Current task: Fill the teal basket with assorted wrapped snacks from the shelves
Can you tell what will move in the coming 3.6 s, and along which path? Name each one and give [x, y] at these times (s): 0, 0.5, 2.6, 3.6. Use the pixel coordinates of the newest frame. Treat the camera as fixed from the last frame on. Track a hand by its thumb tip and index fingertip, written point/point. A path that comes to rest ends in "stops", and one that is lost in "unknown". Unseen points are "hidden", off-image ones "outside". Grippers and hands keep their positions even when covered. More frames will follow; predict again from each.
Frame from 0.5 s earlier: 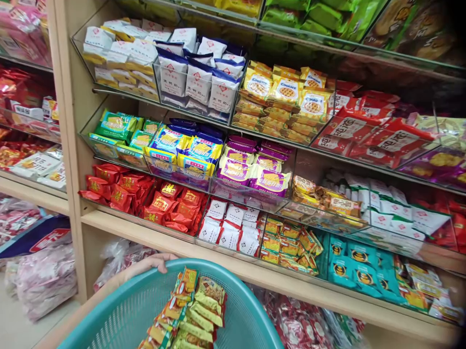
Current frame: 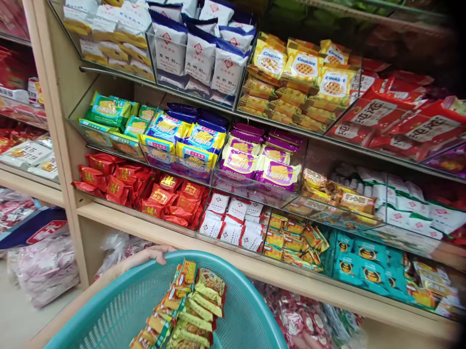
teal plastic basket: [172, 314] [173, 316] outside outside
white snack packet with red ends: hidden hidden [245, 235] outside

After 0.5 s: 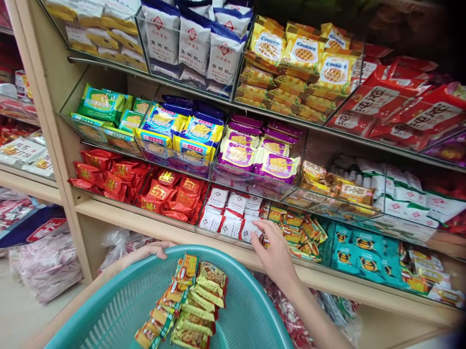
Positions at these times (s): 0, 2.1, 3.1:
teal plastic basket: [175, 308] outside outside
white snack packet with red ends: hidden [244, 228] outside
right hand: [255, 232]/[251, 222] [259, 228]/[258, 226] [239, 341]/outside

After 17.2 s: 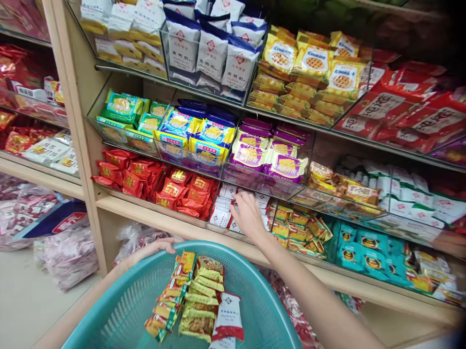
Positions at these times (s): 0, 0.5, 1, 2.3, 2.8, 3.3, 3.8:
teal plastic basket: [182, 305] [183, 302] [183, 304] hidden hidden [179, 319] [177, 322]
white snack packet with red ends: hidden hidden hidden hidden [227, 195] [247, 256] [249, 307]
right hand: [232, 206]/[231, 199] [227, 198]/[226, 186] [230, 196]/[226, 185] [229, 195]/[227, 189] [231, 200]/[228, 194] [248, 253]/[245, 251] [248, 314]/[246, 301]

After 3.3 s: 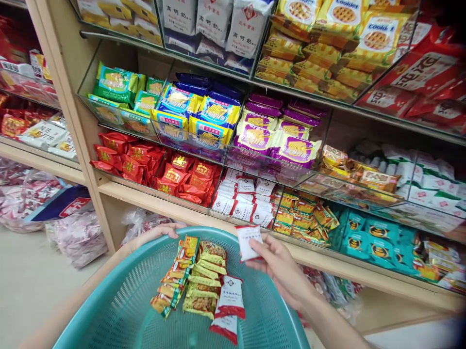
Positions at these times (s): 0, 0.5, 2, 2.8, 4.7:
white snack packet with red ends: [231, 296] [229, 300] [230, 306] [225, 310] [229, 309]
white snack packet with red ends: [250, 242] [250, 291] [235, 284] stops
right hand: [250, 240]/[248, 238] [250, 297]/[248, 285] [230, 297]/[230, 268] [227, 324]/[228, 268] [238, 187]/[250, 183]

